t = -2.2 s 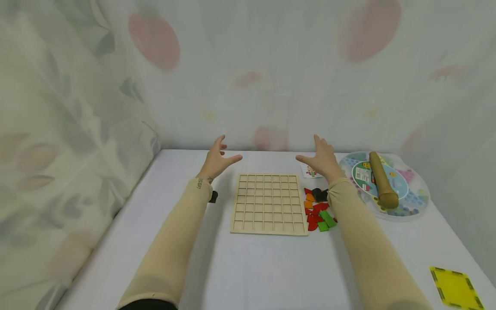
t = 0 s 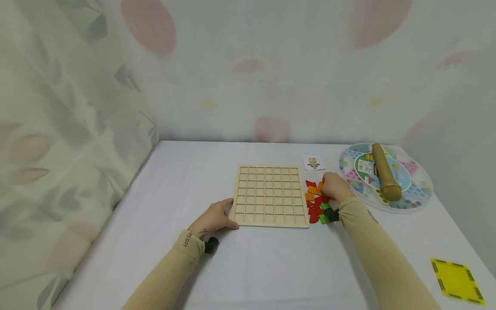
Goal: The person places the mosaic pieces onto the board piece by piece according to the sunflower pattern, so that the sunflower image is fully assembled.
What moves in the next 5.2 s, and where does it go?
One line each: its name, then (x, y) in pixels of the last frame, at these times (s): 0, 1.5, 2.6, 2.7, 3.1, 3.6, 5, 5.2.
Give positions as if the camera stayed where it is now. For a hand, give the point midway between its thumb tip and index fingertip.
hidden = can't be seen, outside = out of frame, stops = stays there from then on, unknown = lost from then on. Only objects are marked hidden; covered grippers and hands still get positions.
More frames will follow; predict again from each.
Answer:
orange square tile: (321, 185) (270, 178) stops
red triangle tile: (308, 183) (308, 183) (308, 183) (308, 183) (308, 181) (290, 165) (259, 176) (258, 176)
right hand: (318, 188) (265, 174) (306, 181) (306, 184) (304, 186) (286, 168) (257, 177) (255, 177)

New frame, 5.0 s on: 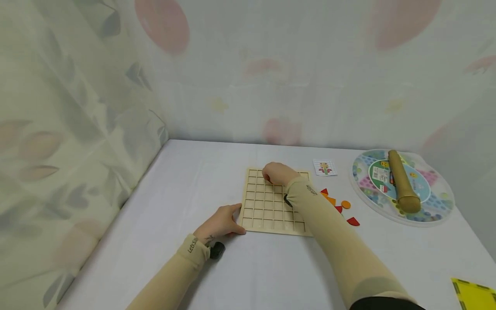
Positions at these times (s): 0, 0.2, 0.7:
right hand: (265, 180) (263, 180) (266, 169)

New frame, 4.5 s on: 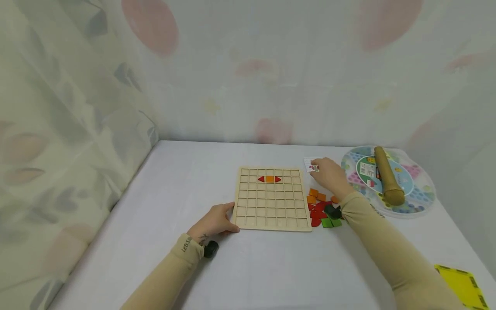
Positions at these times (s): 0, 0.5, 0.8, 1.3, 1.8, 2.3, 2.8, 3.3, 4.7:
orange round tile: (335, 199) (335, 199) (334, 198) (328, 192) (277, 183) (270, 186) stops
orange square tile: (313, 192) (313, 192) (313, 192) (313, 192) (313, 192) (313, 192) (313, 192) (313, 192) (305, 182)
right hand: (306, 169) (329, 198) (330, 200) (322, 194) (274, 183) (268, 186) (270, 185) (270, 182) (301, 186)

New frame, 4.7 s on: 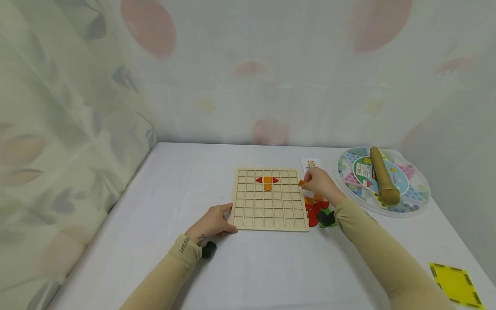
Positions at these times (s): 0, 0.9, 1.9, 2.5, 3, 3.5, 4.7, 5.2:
orange square tile: (302, 183) (261, 186) stops
orange square tile: (319, 197) (319, 197) (319, 197) (319, 197) (319, 197) (318, 196) (279, 185) (276, 186)
right hand: (298, 186) (256, 183) (257, 185) (277, 173) (316, 193) (313, 200) (275, 182) (273, 186)

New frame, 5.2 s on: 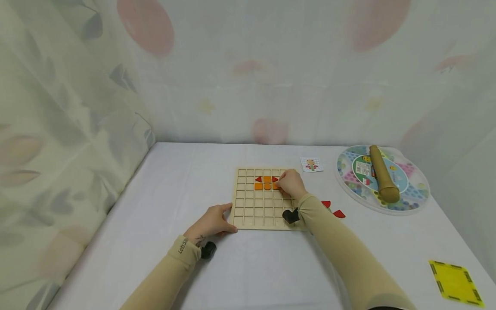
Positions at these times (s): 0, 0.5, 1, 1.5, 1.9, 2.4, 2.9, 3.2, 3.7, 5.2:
orange square tile: (309, 199) (309, 199) (309, 199) (308, 199) (309, 198) (298, 185) (273, 190) (270, 194) stops
right hand: (272, 185) (274, 185) (299, 184) (302, 200) (306, 201) (292, 184) (269, 187) (264, 191) (265, 194) (308, 205)

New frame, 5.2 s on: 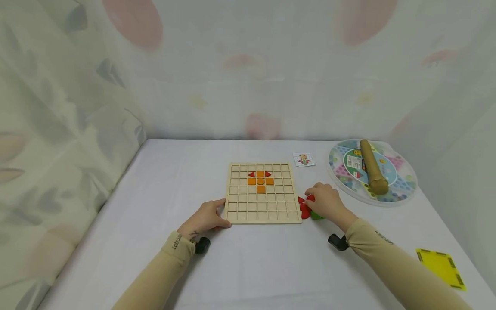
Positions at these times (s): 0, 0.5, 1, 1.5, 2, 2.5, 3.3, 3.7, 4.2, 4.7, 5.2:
red triangle tile: (301, 201) (301, 201) (301, 197) (286, 181) (271, 187) stops
right hand: (301, 199) (293, 200) (296, 202) (281, 185) (267, 187) (265, 188) (265, 189) (276, 170) (301, 193) (304, 202) (305, 202)

